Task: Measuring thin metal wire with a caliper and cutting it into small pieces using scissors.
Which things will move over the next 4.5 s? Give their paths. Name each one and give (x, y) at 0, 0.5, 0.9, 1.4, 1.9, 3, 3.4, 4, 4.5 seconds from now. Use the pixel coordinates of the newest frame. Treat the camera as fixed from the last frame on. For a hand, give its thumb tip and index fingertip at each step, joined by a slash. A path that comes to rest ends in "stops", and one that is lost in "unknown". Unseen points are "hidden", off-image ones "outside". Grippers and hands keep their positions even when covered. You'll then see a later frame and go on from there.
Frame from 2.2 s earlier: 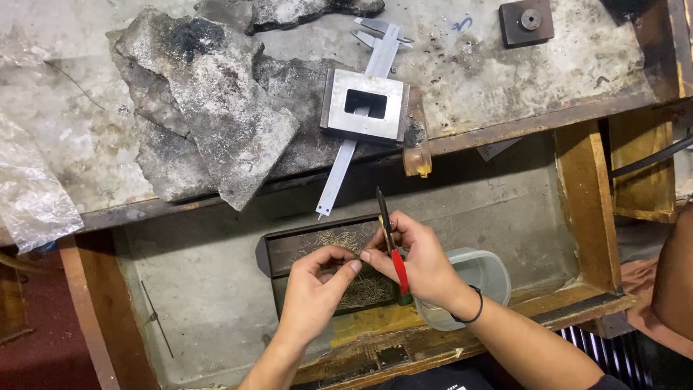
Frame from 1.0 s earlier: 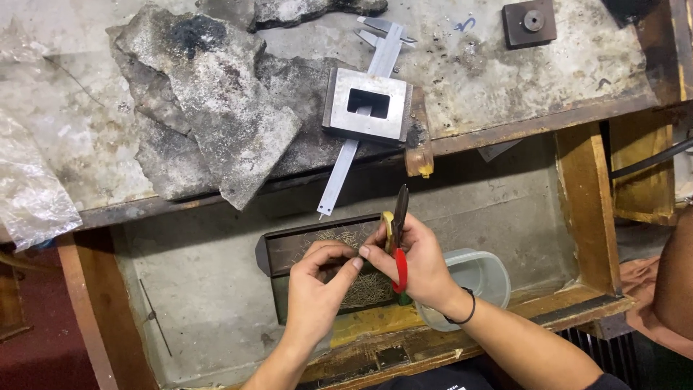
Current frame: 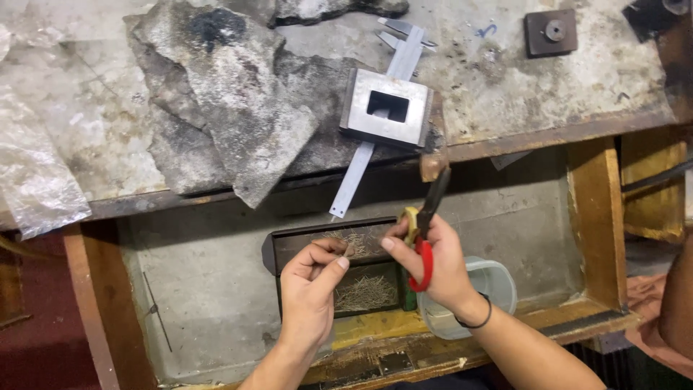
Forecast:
scissors with red and yellow handles: (422, 229) (421, 234) (424, 236) (424, 239) (424, 241) (418, 239) stops
small bunch of thin wires: (348, 251) (332, 238) (333, 230) stops
left hand: (346, 261)/(336, 266) (331, 250)/(326, 254) (331, 241)/(326, 246) (333, 237)/(328, 242) stops
right hand: (385, 242)/(397, 235) (387, 245)/(400, 238) (392, 245)/(406, 238) (392, 247)/(406, 240) stops

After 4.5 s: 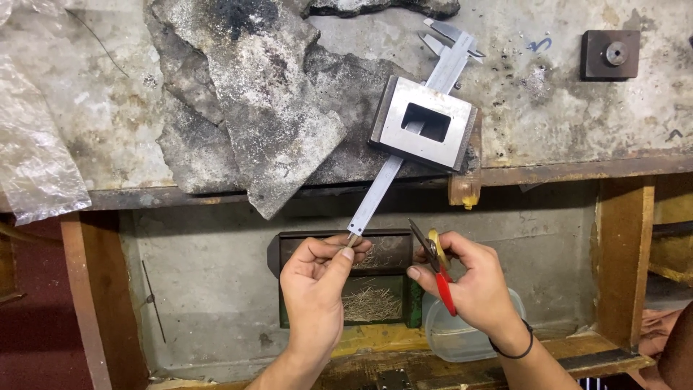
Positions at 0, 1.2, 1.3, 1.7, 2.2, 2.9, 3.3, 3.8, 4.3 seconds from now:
scissors with red and yellow handles: (435, 264) (416, 269) (414, 268) (411, 267) (411, 269) (405, 287) (406, 288) (413, 269) (459, 257)
small bunch of thin wires: (352, 241) (354, 241) (354, 240) (354, 239) (354, 239) (353, 267) (350, 268) (332, 281) hidden
left hand: (349, 249)/(346, 253) (353, 249)/(348, 255) (352, 248)/(347, 256) (354, 249)/(347, 256) (352, 249)/(346, 256) (351, 276)/(346, 285) (349, 276)/(342, 286) (332, 291)/(329, 295) (358, 311)/(357, 308)
right hand: (409, 271)/(424, 263) (403, 300)/(429, 286) (402, 299)/(428, 285) (400, 299)/(426, 281) (399, 300)/(426, 284) (398, 310)/(432, 307) (393, 309)/(429, 306) (404, 297)/(452, 289) (460, 275)/(499, 269)

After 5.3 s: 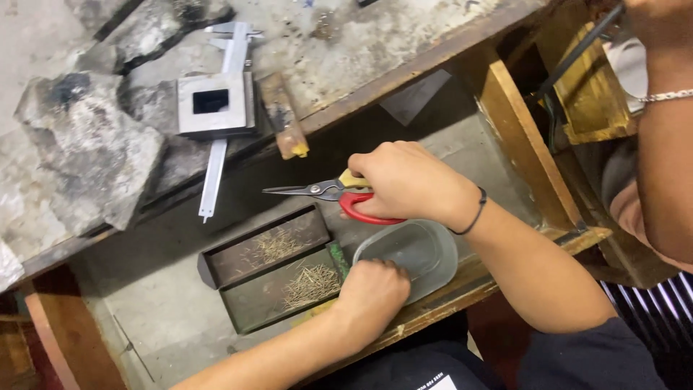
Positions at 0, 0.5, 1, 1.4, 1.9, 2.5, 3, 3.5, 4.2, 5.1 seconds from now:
scissors with red and yellow handles: (336, 192) (419, 218) (447, 216) (448, 219) (450, 215) (451, 219) (490, 210) (480, 220) (472, 222) (464, 223)
left hand: (392, 286)/(394, 288) (369, 272)/(344, 256) (381, 267)/(376, 240) (385, 263)/(383, 234) (380, 263)/(376, 240) (368, 269)/(360, 251) (406, 283)/(407, 283) (443, 292)/(426, 268) (434, 289)/(423, 288) (418, 277)/(413, 276)
right hand: (359, 199)/(377, 187) (421, 241)/(449, 211) (459, 232)/(473, 223) (464, 236)/(471, 220) (466, 231)/(474, 218) (446, 235)/(471, 220) (467, 228)/(488, 220) (459, 235)/(491, 229) (455, 238)/(484, 228) (457, 237)/(477, 223)

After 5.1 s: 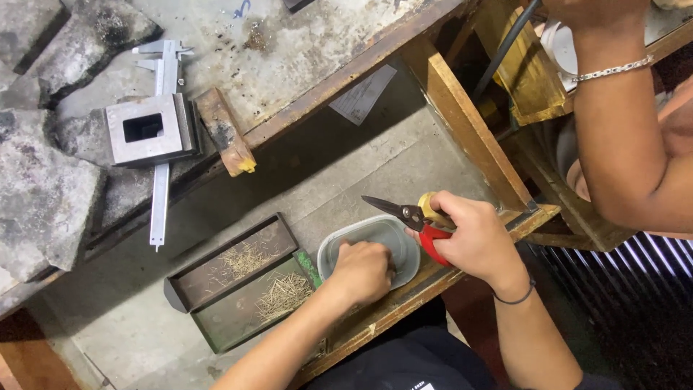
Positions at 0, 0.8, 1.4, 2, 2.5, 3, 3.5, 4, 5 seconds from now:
scissors with red and yellow handles: (419, 219) (423, 218) (421, 217) (394, 226) (374, 226) (399, 206) (336, 250) (221, 318) (230, 308)
small bunch of thin wires: hidden hidden hidden hidden hidden (362, 244) (302, 253) (217, 266) (204, 277)
left hand: (387, 274)/(382, 274) (388, 279)/(382, 274) (362, 248)/(367, 252) (365, 248)/(369, 246) (354, 252)/(362, 244) (359, 253)/(359, 251) (334, 274)/(340, 276) (223, 278)/(227, 272) (217, 281)/(220, 273)
right hand: (414, 233)/(431, 218) (417, 229)/(435, 216) (417, 228)/(434, 216) (388, 246)/(401, 231) (375, 246)/(379, 231) (388, 225)/(395, 216) (346, 261)/(356, 253) (206, 322)/(187, 268) (204, 299)/(213, 290)

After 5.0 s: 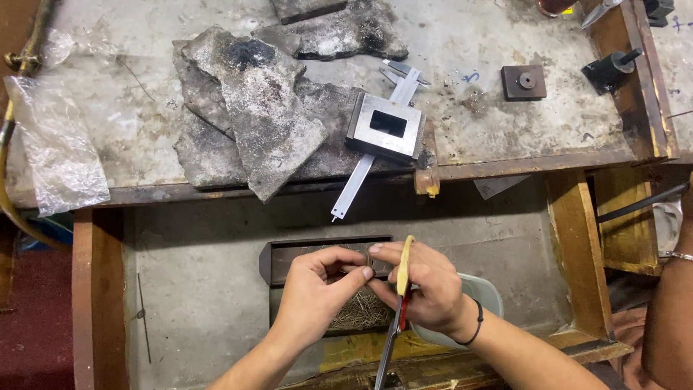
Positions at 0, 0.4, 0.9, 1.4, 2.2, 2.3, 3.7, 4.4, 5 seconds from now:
scissors with red and yellow handles: (400, 303) (394, 304) (394, 302) (392, 302) (390, 300) (400, 291) (413, 247) (429, 237) (428, 241)
small bunch of thin wires: (368, 263) (366, 264) (368, 265) (368, 266) (365, 265) (366, 264) (376, 273) (382, 265) (386, 266)
left hand: (369, 272)/(372, 265) (366, 268)/(370, 265) (371, 273)/(369, 264) (371, 272)/(372, 269) (371, 273)/(368, 269) (369, 271)/(368, 266) (377, 279)/(373, 283) (381, 275)/(380, 268) (386, 273)/(383, 269)
right hand: (369, 283)/(391, 280) (368, 283)/(388, 280) (367, 284)/(387, 275) (368, 285)/(387, 279) (363, 289)/(385, 279) (368, 292)/(376, 259) (380, 266)/(396, 255) (391, 253)/(409, 244) (389, 254)/(406, 250)

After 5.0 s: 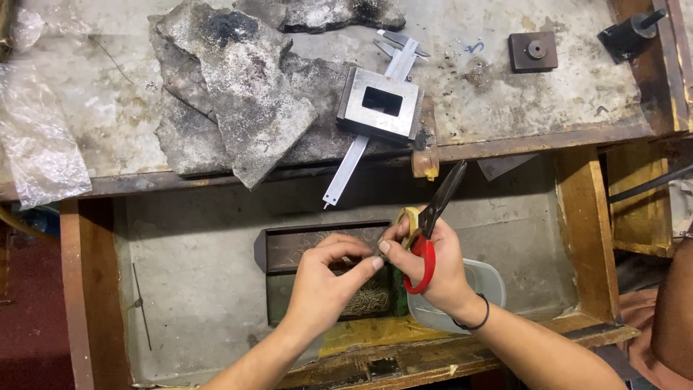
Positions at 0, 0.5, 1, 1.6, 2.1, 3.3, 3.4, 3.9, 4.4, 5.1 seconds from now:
scissors with red and yellow handles: (424, 227) (416, 219) (383, 213) (428, 216) (427, 215) (426, 224) (414, 235) (407, 255) (398, 255) (390, 250)
small bunch of thin wires: (381, 255) (366, 253) (339, 244) (325, 221) (327, 218) stops
left hand: (380, 261)/(378, 258) (363, 262)/(361, 267) (338, 252)/(338, 253) (321, 232)/(319, 239) (323, 227)/(321, 233) stops
right hand: (384, 242)/(402, 237) (373, 240)/(393, 230) (342, 235)/(360, 222) (393, 230)/(404, 223) (394, 228)/(405, 222) (395, 236)/(402, 227) (389, 247)/(393, 231) (396, 276)/(415, 268) (387, 278)/(411, 262) (379, 274)/(403, 258)

